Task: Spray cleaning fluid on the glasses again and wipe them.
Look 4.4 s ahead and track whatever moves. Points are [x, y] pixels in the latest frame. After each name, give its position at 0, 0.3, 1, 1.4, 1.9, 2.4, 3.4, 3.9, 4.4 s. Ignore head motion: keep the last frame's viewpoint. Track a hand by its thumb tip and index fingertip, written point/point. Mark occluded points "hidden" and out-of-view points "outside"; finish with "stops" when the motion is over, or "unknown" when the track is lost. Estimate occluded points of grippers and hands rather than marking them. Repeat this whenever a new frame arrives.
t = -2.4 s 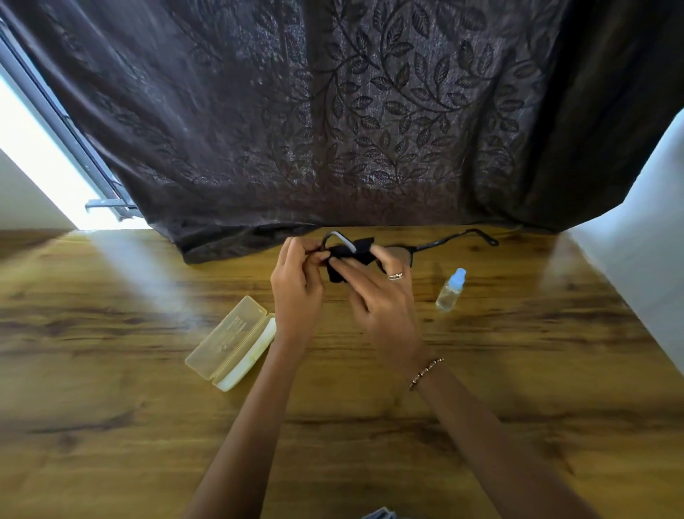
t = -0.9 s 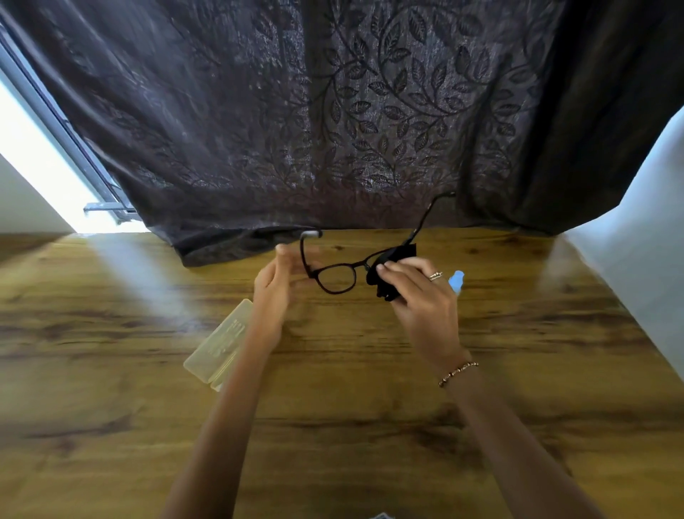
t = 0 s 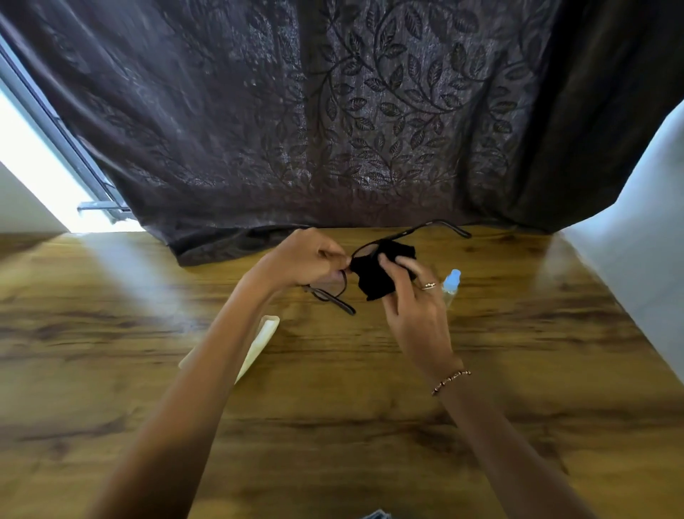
black-framed eyeglasses: [347, 268] [342, 269] [335, 270] [334, 267] [334, 278] [341, 296] [332, 318] [349, 339] [322, 323]
black cleaning cloth: [378, 270] [373, 264] [360, 262] [360, 269] [357, 264] [391, 271] [378, 263] [404, 258] [372, 267]
left hand: [349, 258]/[352, 265] [344, 257]/[345, 265] [324, 259]/[337, 269] [329, 256]/[338, 264] [326, 262]/[341, 278] [340, 287]/[344, 299] [347, 307]/[349, 300] [350, 283]/[355, 285] [336, 266]/[340, 264]
right hand: [392, 282]/[389, 259] [387, 281]/[383, 253] [378, 280]/[373, 254] [371, 287]/[367, 265] [366, 288]/[358, 263] [406, 275]/[399, 261] [388, 273]/[380, 259] [414, 260]/[412, 254] [370, 265]/[363, 255]

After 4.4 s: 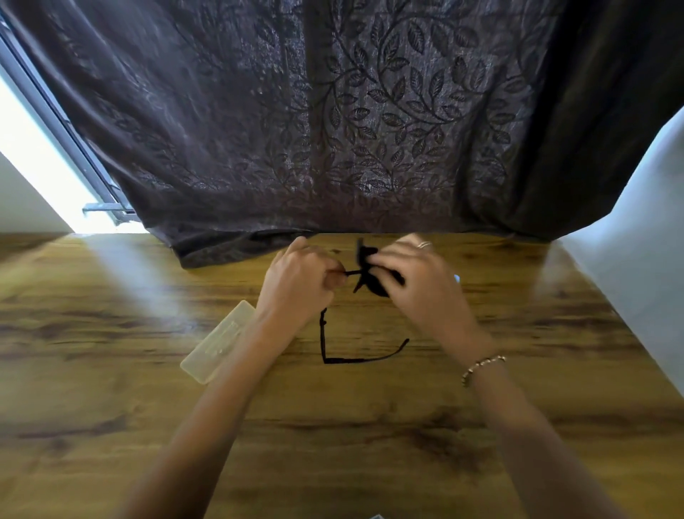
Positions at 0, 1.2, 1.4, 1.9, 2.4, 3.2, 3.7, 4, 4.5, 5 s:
black-framed eyeglasses: [324, 324] [297, 305] [295, 306] [298, 294] [319, 278] [320, 256] [318, 254] [310, 245] [263, 226] [301, 244]
black cleaning cloth: [373, 271] [338, 325] [335, 330] [336, 310] [352, 290] [346, 259] [340, 248] [367, 252] [409, 271] [389, 306]
left hand: [338, 269]/[342, 268] [288, 249]/[296, 256] [289, 250]/[297, 259] [287, 236]/[295, 245] [329, 264]/[334, 262] [328, 252]/[327, 244] [324, 244]/[323, 235] [304, 242]/[304, 232] [256, 220]/[256, 209] [297, 239]/[294, 229]
right hand: [372, 268]/[365, 259] [348, 330]/[336, 319] [341, 333]/[329, 323] [350, 326]/[338, 310] [354, 280]/[345, 271] [369, 262]/[352, 248] [367, 250]/[349, 236] [389, 252]/[375, 239] [415, 261]/[413, 253] [386, 313]/[388, 293]

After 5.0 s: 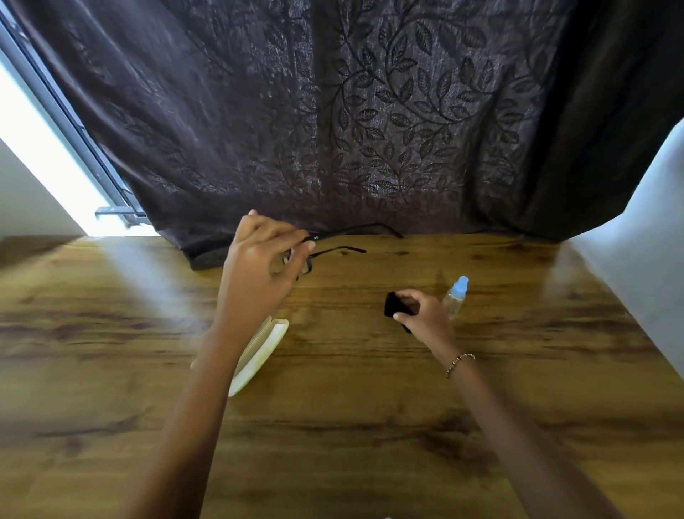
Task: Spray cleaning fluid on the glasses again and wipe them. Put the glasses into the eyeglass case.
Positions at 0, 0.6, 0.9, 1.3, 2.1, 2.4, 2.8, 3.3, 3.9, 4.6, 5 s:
black-framed eyeglasses: [310, 246] [321, 256] [346, 288] [344, 288] [353, 305] [348, 307] [351, 304] [346, 332] [328, 328] [321, 328] [329, 341]
translucent hinged eyeglass case: [254, 353] [254, 353] [254, 353] [254, 353] [254, 353] [254, 353] [254, 353] [254, 353] [254, 353] [224, 354] [283, 352]
left hand: [307, 241]/[303, 231] [351, 268]/[349, 270] [340, 266]/[326, 233] [285, 261]/[293, 265] [315, 283]/[315, 282] [311, 287]/[316, 282] [307, 292]/[320, 292] [322, 316]/[321, 322] [235, 319]/[230, 308] [240, 331]/[241, 328] [294, 317]/[298, 316]
right hand: [394, 315]/[396, 294] [363, 255]/[363, 263] [374, 259]/[370, 264] [386, 261]/[382, 267] [374, 294]/[371, 296] [373, 301]/[383, 290] [380, 294]/[384, 282] [367, 321]/[367, 318] [340, 321]/[337, 318] [333, 319]/[328, 316] [339, 327]/[335, 325]

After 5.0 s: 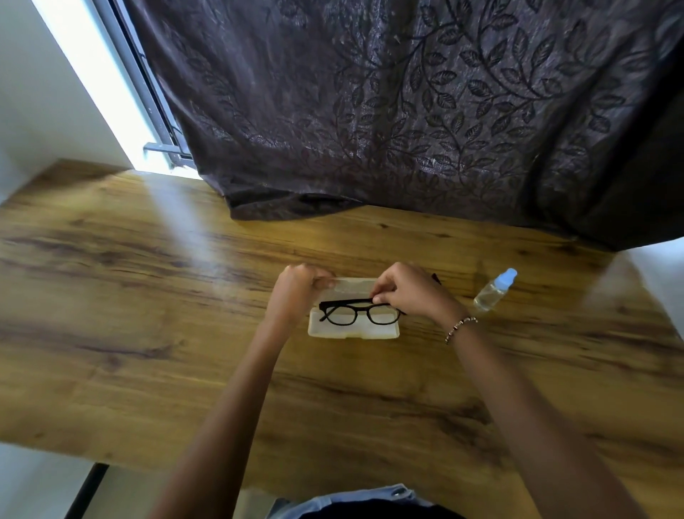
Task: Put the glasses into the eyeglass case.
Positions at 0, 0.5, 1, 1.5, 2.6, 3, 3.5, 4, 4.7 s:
black-framed eyeglasses: [361, 310] [352, 319] [349, 318] [348, 319] [341, 321] [333, 324] [332, 321] [372, 320] [365, 318]
left hand: [329, 280]/[334, 280] [331, 280]/[335, 279] [329, 278]/[333, 282] [327, 281]/[332, 279] [322, 283]/[330, 280] [315, 284]/[326, 279] [319, 283]/[329, 280] [318, 282]/[328, 280] [323, 285]/[328, 284]
right hand: [374, 299]/[369, 296] [367, 311]/[363, 309] [363, 311]/[360, 310] [365, 312]/[356, 311] [337, 305]/[331, 304] [333, 309]/[329, 309] [342, 303]/[337, 309] [306, 322]/[306, 320] [308, 327]/[309, 328]

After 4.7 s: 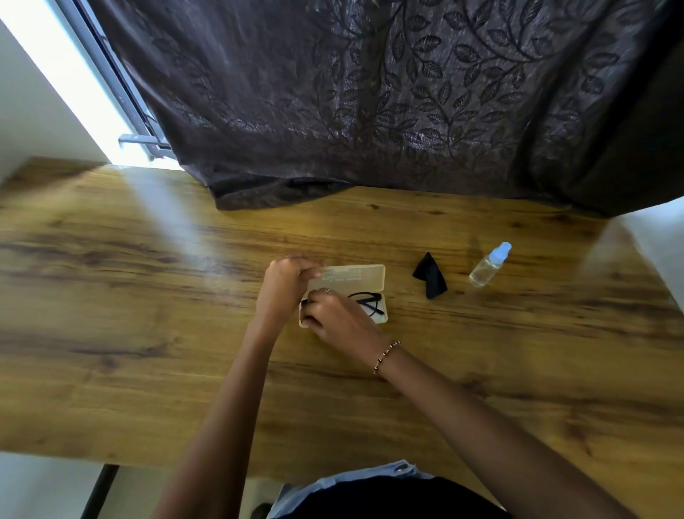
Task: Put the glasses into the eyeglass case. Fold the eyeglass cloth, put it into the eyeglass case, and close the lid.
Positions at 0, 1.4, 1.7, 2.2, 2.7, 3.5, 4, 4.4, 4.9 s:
black-framed eyeglasses: [360, 303] [363, 286] stops
black cleaning cloth: [430, 275] [430, 275] [430, 275] [430, 275] [430, 275] [430, 275] [426, 276] [429, 270] [409, 250]
left hand: [316, 272]/[321, 270] [312, 287]/[323, 269] [320, 305]/[324, 272] [332, 305]/[326, 262] [330, 312]/[293, 255] [334, 310]/[295, 256] [334, 307]/[300, 258] [334, 295]/[299, 251] [378, 247]/[371, 238]
right hand: [304, 315]/[304, 316] [375, 290]/[374, 280] [370, 298]/[373, 278] [369, 301]/[375, 275] [372, 276]/[374, 267] [373, 257]/[373, 253] [420, 251]/[424, 244] [419, 271]/[433, 249] [410, 247]/[411, 226]

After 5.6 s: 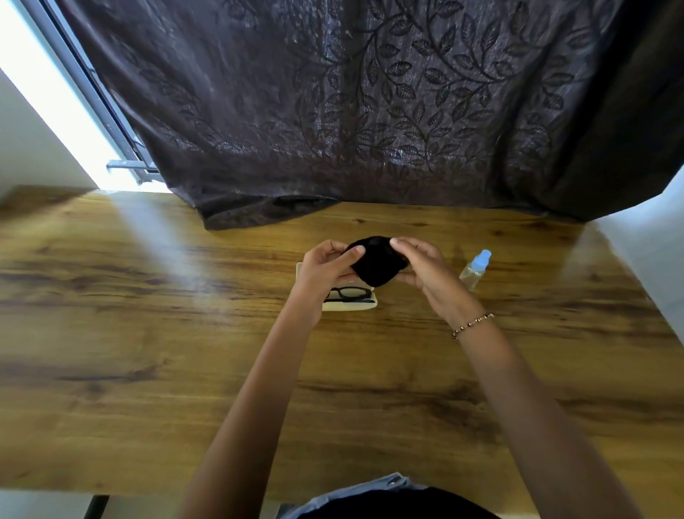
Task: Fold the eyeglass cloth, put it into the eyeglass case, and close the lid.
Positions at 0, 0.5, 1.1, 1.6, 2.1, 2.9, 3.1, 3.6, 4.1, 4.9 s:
black cleaning cloth: [377, 260] [381, 267] [363, 265] [360, 262] [357, 266] [356, 258] [353, 258] [355, 253] [355, 256] [349, 257]
left hand: [362, 249]/[354, 254] [363, 257]/[361, 243] [341, 244]/[353, 237] [348, 245]/[346, 230] [339, 249]/[345, 240] [340, 248]/[345, 236] [334, 246]/[342, 239] [336, 246]/[344, 238] [342, 246]/[344, 251] [349, 260]/[348, 248]
right hand: [389, 240]/[381, 244] [372, 240]/[370, 237] [379, 249]/[379, 238] [376, 249]/[374, 238] [381, 241]/[369, 240] [376, 241]/[368, 233] [371, 241]/[366, 235] [368, 242]/[364, 236] [367, 250]/[365, 238] [358, 262]/[355, 251]

